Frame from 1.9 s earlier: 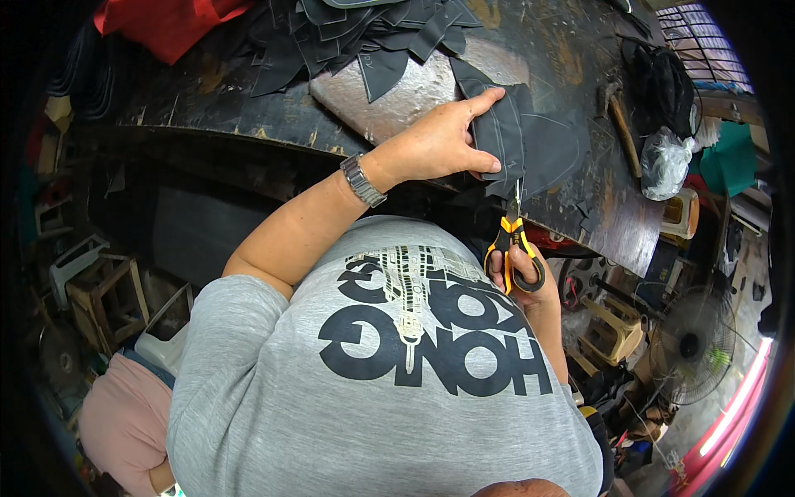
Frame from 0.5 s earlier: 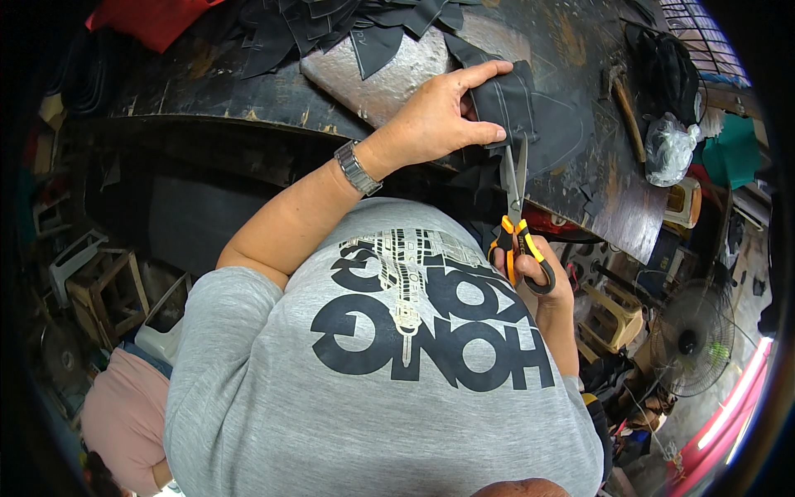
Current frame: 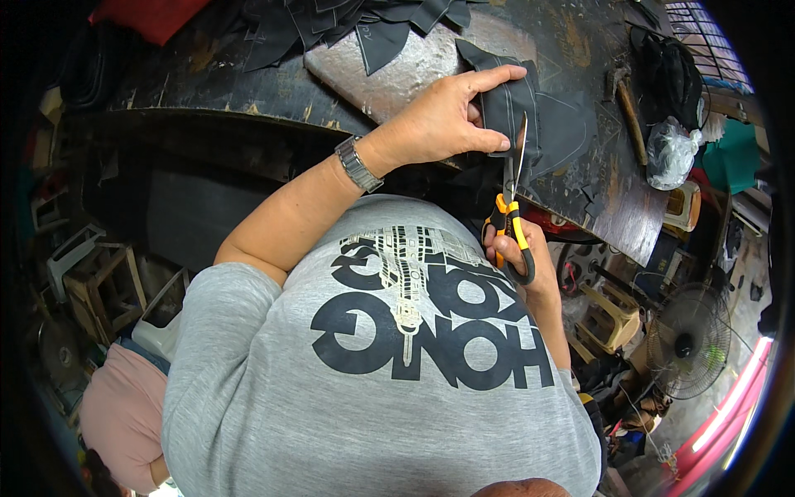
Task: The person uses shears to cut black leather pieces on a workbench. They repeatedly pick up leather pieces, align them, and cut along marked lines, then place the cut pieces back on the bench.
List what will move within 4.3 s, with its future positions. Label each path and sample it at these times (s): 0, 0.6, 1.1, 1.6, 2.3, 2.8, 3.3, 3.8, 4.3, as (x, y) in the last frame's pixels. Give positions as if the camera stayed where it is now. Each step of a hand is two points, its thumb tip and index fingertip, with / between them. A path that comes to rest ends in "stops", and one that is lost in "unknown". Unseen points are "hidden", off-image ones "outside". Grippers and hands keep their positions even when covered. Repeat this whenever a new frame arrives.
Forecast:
yellow and black shears: (509, 203) (507, 206) (499, 206) (493, 200) (492, 190) stops
long marked black leather strip: (520, 106) (521, 107) (518, 101) (512, 102) (511, 93) (519, 94) (521, 95) (515, 89) (514, 89)
small black leather cutout: (498, 112) (496, 113) (487, 107) (482, 110) (481, 94) (489, 97) stops
left hand: (504, 146)/(523, 76) (499, 142)/(519, 75) (484, 92)/(475, 15) (484, 94)/(496, 58) (493, 110)/(503, 49) (495, 127)/(514, 70) (497, 129)/(515, 64) (492, 126)/(507, 52) (494, 126)/(509, 52)
right hand: (491, 240)/(489, 239) (487, 240)/(494, 246) (475, 240)/(484, 245) (472, 233)/(479, 240) (469, 224)/(478, 234) (468, 216)/(474, 227) (473, 218)/(476, 227) (474, 219)/(482, 230) (470, 219)/(480, 233)

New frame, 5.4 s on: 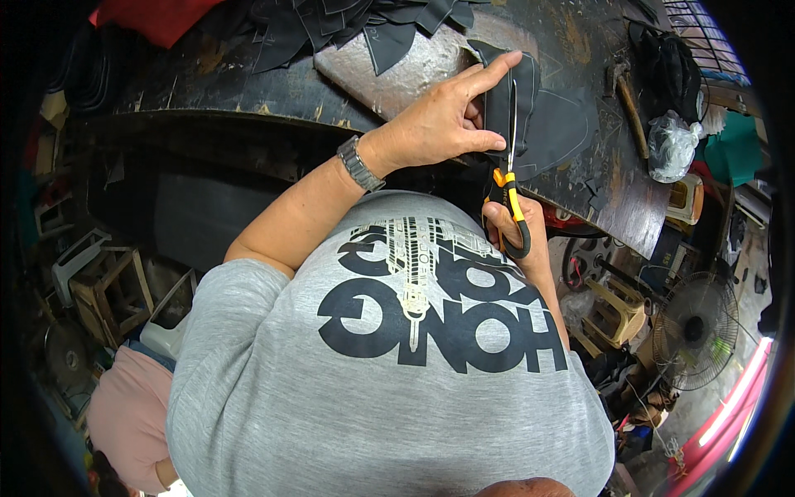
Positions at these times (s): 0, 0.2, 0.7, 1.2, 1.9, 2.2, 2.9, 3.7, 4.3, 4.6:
yellow and black shears: (507, 174) (507, 175) (513, 166) (513, 170) (512, 163) (513, 165) (509, 180) (514, 191) (548, 144) (540, 105)
long marked black leather strip: (524, 94) (522, 98) (525, 91) (522, 94) (523, 95) (521, 99) (507, 113) (492, 135) (488, 79) (478, 79)
small black leather cutout: (498, 107) (495, 108) (496, 109) (494, 108) (494, 126) (493, 129) (479, 134) (452, 148) (496, 15) (466, 4)
left hand: (503, 146)/(519, 57) (504, 135)/(518, 59) (501, 125)/(510, 49) (500, 125)/(504, 45) (499, 117)/(505, 47) (498, 117)/(504, 46) (495, 115)/(516, 70) (469, 159)/(505, 125) (507, 40)/(516, 5) (480, 42)/(494, 1)
right hand: (479, 203)/(488, 217) (479, 206)/(488, 220) (490, 198)/(492, 207) (485, 203)/(495, 215) (487, 195)/(492, 204) (486, 197)/(494, 208) (503, 220)/(503, 225) (521, 239)/(519, 233) (536, 177)/(517, 191) (509, 129)/(505, 140)

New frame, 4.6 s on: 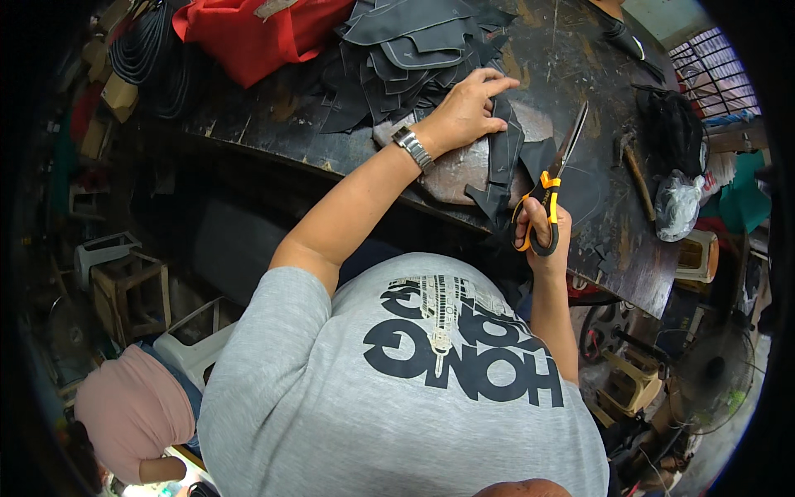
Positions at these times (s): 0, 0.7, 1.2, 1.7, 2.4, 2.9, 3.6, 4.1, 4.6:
yellow and black shears: (551, 179) (556, 192) (580, 191) (620, 207) (603, 198) (603, 197) (605, 198) stops
long marked black leather strip: (502, 155) (502, 155) (505, 165) (505, 172) (506, 163) (506, 169) (478, 140) (481, 145) (542, 176)
left hand: (505, 125)/(517, 87) (505, 33)/outside (506, 194)/(519, 132) (501, 181)/(520, 145) (497, 196)/(511, 172) (495, 219)/(520, 142) (448, 157)/(483, 139) (456, 167)/(476, 148) (545, 205)/(564, 177)
right hand: (525, 201)/(522, 210) (528, 211)/(523, 221) (573, 209)/(546, 219) (596, 204)/(586, 207) (570, 197)/(570, 200) (570, 198)/(571, 199) (574, 197)/(573, 198) stops

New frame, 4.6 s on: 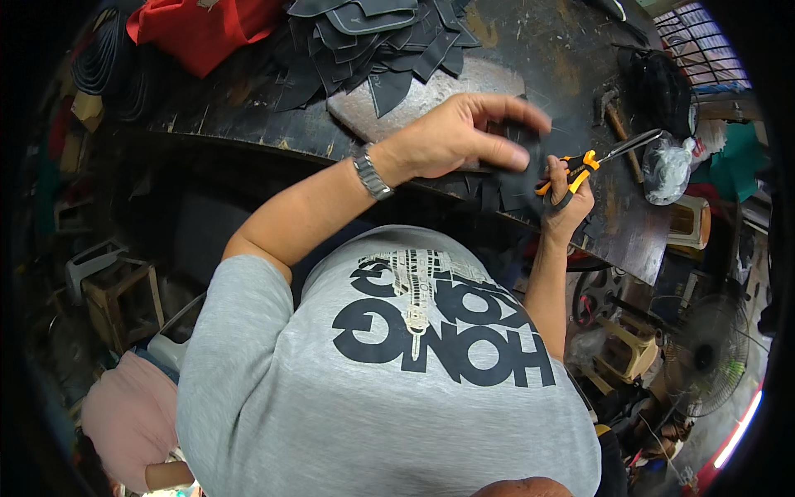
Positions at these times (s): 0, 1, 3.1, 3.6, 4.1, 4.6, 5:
yellow and black shears: (593, 160) (517, 184) (515, 187) (535, 193) (513, 187) (495, 204) (491, 201)
long marked black leather strip: (512, 134) (501, 95) (483, 102) (496, 127) (486, 128) (486, 103) (486, 107)
left hand: (516, 165)/(536, 134) (527, 125)/(535, 80) (522, 126)/(531, 96) (481, 176)/(506, 150) (475, 168)/(501, 132) (493, 141)/(501, 89) (493, 148)/(503, 91)
right hand: (556, 158)/(556, 162) (485, 210)/(484, 211) (483, 211)/(488, 224) (510, 214)/(504, 227) (508, 202)/(496, 220) (478, 239)/(474, 237) (467, 232)/(473, 236)

